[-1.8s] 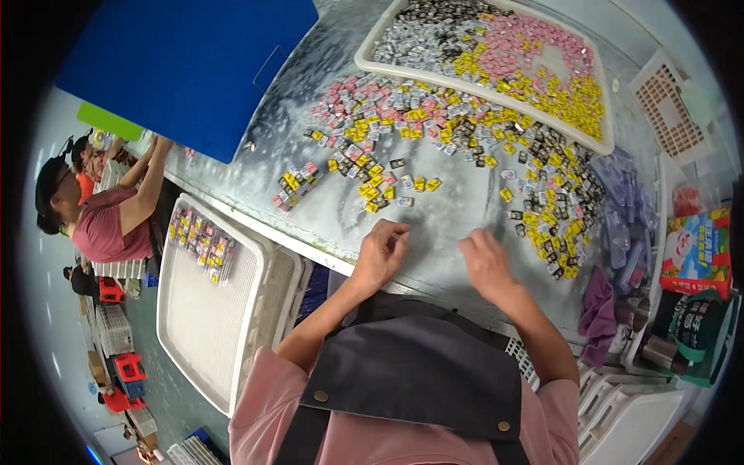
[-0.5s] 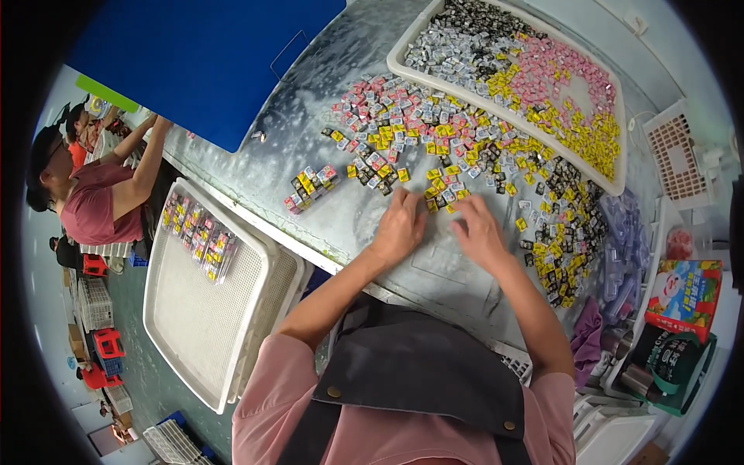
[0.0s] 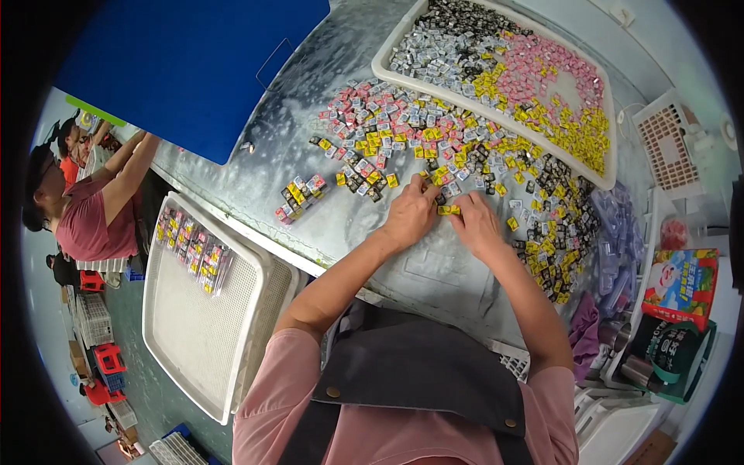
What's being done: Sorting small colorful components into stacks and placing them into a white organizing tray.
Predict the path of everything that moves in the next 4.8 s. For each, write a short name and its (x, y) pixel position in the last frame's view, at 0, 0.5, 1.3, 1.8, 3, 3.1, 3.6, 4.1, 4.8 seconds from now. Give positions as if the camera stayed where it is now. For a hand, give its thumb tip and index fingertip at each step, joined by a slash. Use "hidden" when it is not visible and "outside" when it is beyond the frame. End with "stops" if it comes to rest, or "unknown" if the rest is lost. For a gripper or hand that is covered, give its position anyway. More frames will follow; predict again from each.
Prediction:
long row of yellow, black and white pieces: hidden hidden hidden (446, 205) (460, 214) (461, 212) (460, 210) stops
left hand: (432, 207)/(437, 191) (428, 213)/(434, 196) (428, 211)/(427, 197) (431, 218)/(435, 200) (429, 196)/(429, 191) (432, 190)/(431, 184) (438, 205)/(432, 197) (447, 225)/(446, 206) (442, 216)/(441, 200)
right hand: (453, 216)/(457, 205) (461, 218)/(466, 204) (469, 203)/(467, 187) (453, 214)/(450, 192) (469, 221)/(462, 202) (468, 219)/(465, 202) (474, 216)/(466, 200) (473, 214)/(467, 194) (472, 208)/(473, 197)

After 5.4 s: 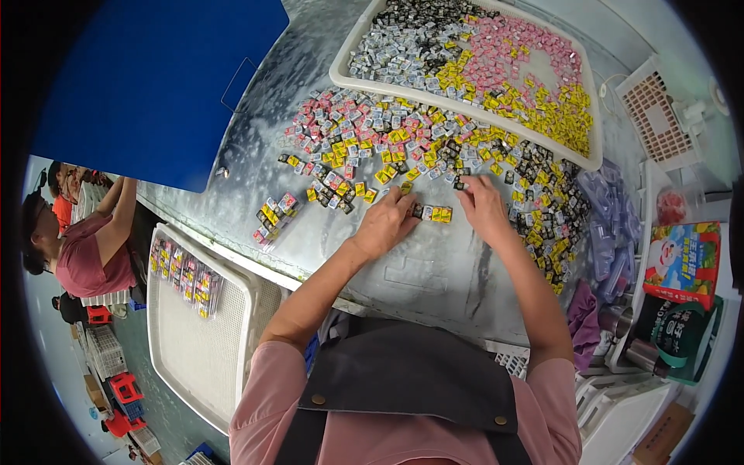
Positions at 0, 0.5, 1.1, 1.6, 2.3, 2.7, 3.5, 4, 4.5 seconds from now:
long row of yellow, black and white pieces: (432, 213) (437, 214) (434, 216) (434, 216) (436, 216) (436, 217) (434, 224) (421, 278) (418, 278)
left hand: (414, 221)/(415, 196) (415, 223)/(418, 200) (413, 224)/(415, 202) (412, 224)/(414, 202) (415, 223)/(422, 204) (418, 224)/(425, 207) (422, 232)/(426, 215) (408, 286)/(416, 267) (387, 286)/(393, 266)
right hand: (461, 192)/(464, 180) (458, 223)/(462, 212) (454, 186)/(458, 175) (474, 216)/(475, 204) (449, 231)/(446, 209) (445, 226)/(444, 211) (444, 232)/(443, 218) (428, 286)/(428, 271) (447, 290)/(446, 278)

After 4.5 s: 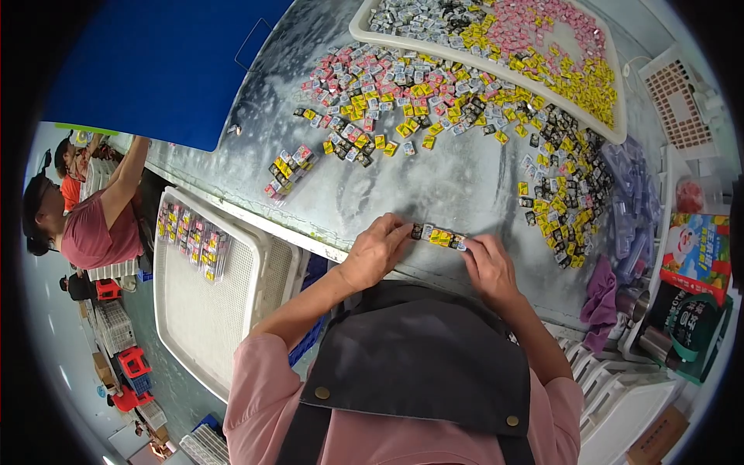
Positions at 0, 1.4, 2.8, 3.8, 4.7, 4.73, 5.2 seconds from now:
left hand: (404, 246)/(412, 224) (467, 159)/(468, 127) (456, 166)/(465, 147) (458, 197)/(461, 187) (464, 182)/(471, 172) (463, 182)/(470, 172) (431, 190)/(438, 171)
right hand: (467, 253)/(467, 240) (485, 187)/(498, 160) (501, 202)/(502, 180) (492, 201)/(491, 178) (490, 201)/(495, 187) (491, 201)/(495, 188) (455, 205)/(459, 193)

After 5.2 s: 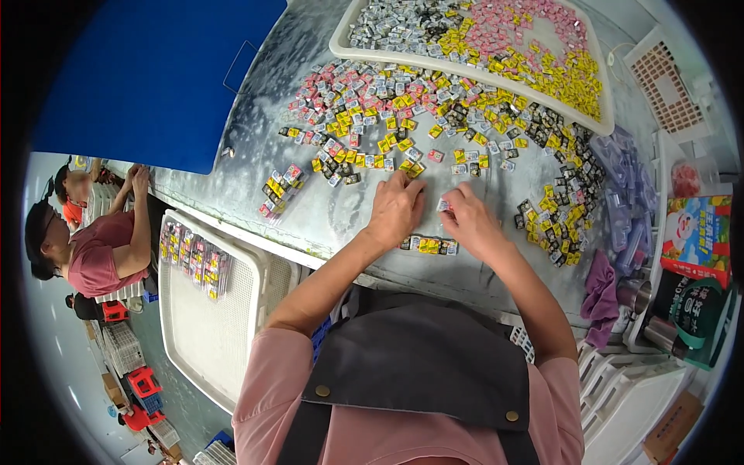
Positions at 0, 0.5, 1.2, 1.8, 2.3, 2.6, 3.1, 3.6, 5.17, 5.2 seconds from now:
clear plastic blister tray: (428, 242) (428, 242) (428, 242) (428, 242) (428, 242) (428, 242) (438, 243) (304, 187) (295, 194) (294, 195)
long row of yellow, black and white pieces: (429, 245) (429, 245) (429, 245) (429, 245) (429, 245) (429, 245) (440, 247) (311, 189) (305, 193) (304, 193)
short row of black, white and pink pieces: (443, 206) (432, 201) (428, 232) (428, 233) (428, 232) (428, 232) (439, 231) (298, 176) (288, 189) (287, 189)
left hand: (420, 199)/(426, 180) (418, 207)/(423, 188) (418, 244)/(423, 225) (414, 243)/(419, 231) (420, 268)/(419, 228) (418, 267)/(412, 228) (399, 236)/(398, 231) (273, 207)/(277, 208) (275, 216)/(283, 219) (274, 216)/(282, 220)
right hand: (444, 213)/(448, 200) (441, 212)/(440, 194) (432, 241)/(433, 229) (437, 249)/(436, 234) (427, 280)/(433, 235) (434, 278)/(437, 237) (470, 246)/(472, 241) (334, 160)/(334, 156) (309, 170)/(324, 173) (310, 171)/(325, 175)

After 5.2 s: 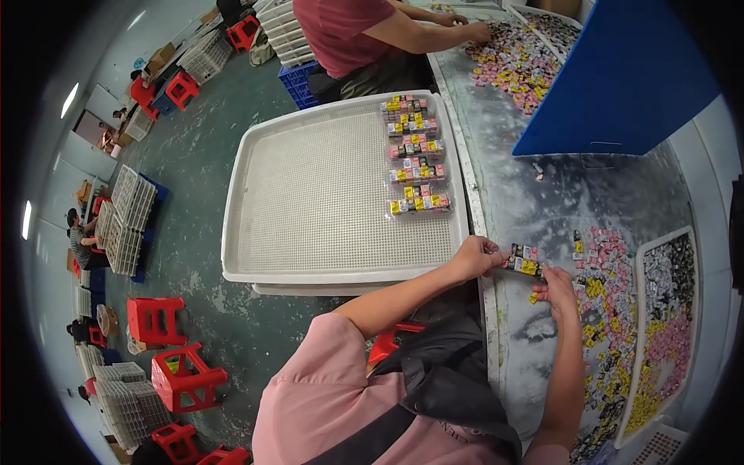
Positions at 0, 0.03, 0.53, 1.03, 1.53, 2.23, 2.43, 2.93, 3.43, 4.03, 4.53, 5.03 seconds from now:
clear plastic blister tray: (525, 263) (525, 262) (464, 240) (413, 233) (418, 239) (422, 236) (421, 235) (424, 236) (424, 234) (423, 239) stops
filled clear blister pack of colorful pieces: (524, 266) (524, 266) (462, 244) (413, 237) (419, 241) (422, 238) (422, 237) (424, 239) (425, 237) (423, 241) stops
long row of yellow, black and white pieces: (525, 267) (525, 267) (463, 246) (413, 238) (420, 243) (423, 241) (422, 240) (426, 242) (426, 238) (425, 243) stops
short row of black, white and pink pieces: (527, 252) (526, 252) (464, 230) (413, 224) (420, 229) (425, 227) (425, 226) (425, 227) (425, 225) (423, 230) stops
left hand: (508, 256)/(501, 260) (507, 256)/(501, 260) (437, 239)/(437, 241) (390, 233)/(393, 231) (402, 243)/(398, 238) (408, 241)/(397, 228) (405, 239)/(392, 224) (406, 242)/(395, 231) (406, 240)/(399, 228) (404, 244)/(396, 237) (404, 243)/(395, 239) (406, 207)/(397, 202)
right hand: (545, 264)/(541, 274) (543, 264)/(540, 275) (492, 240)/(493, 246) (436, 235)/(448, 238) (441, 248)/(456, 227) (440, 257)/(447, 231) (440, 257)/(447, 231) (442, 260)/(447, 234) (437, 255)/(449, 220) (440, 261)/(445, 219) (440, 264)/(447, 218) (433, 206)/(444, 194)

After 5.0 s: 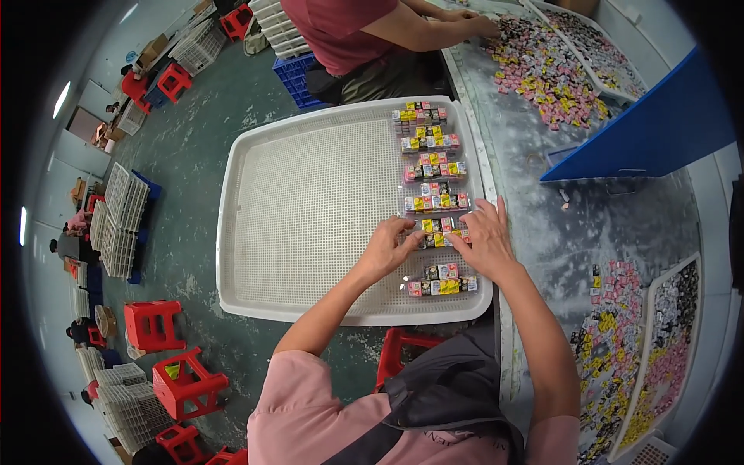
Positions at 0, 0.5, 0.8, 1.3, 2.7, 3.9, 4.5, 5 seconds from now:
left hand: (422, 236)/(411, 226) (421, 242)/(411, 229) (406, 221)/(394, 217) (413, 207)/(400, 196) (409, 156)/(392, 141) (437, 154)/(432, 140) (423, 127)/(416, 108) (499, 346)/(523, 323)
right hand: (453, 236)/(466, 222) (449, 241)/(462, 228) (459, 222)/(472, 213) (450, 206)/(461, 193) (450, 138)/(455, 124) (555, 387)/(559, 380) (536, 395)/(541, 386) (520, 402)/(527, 393)

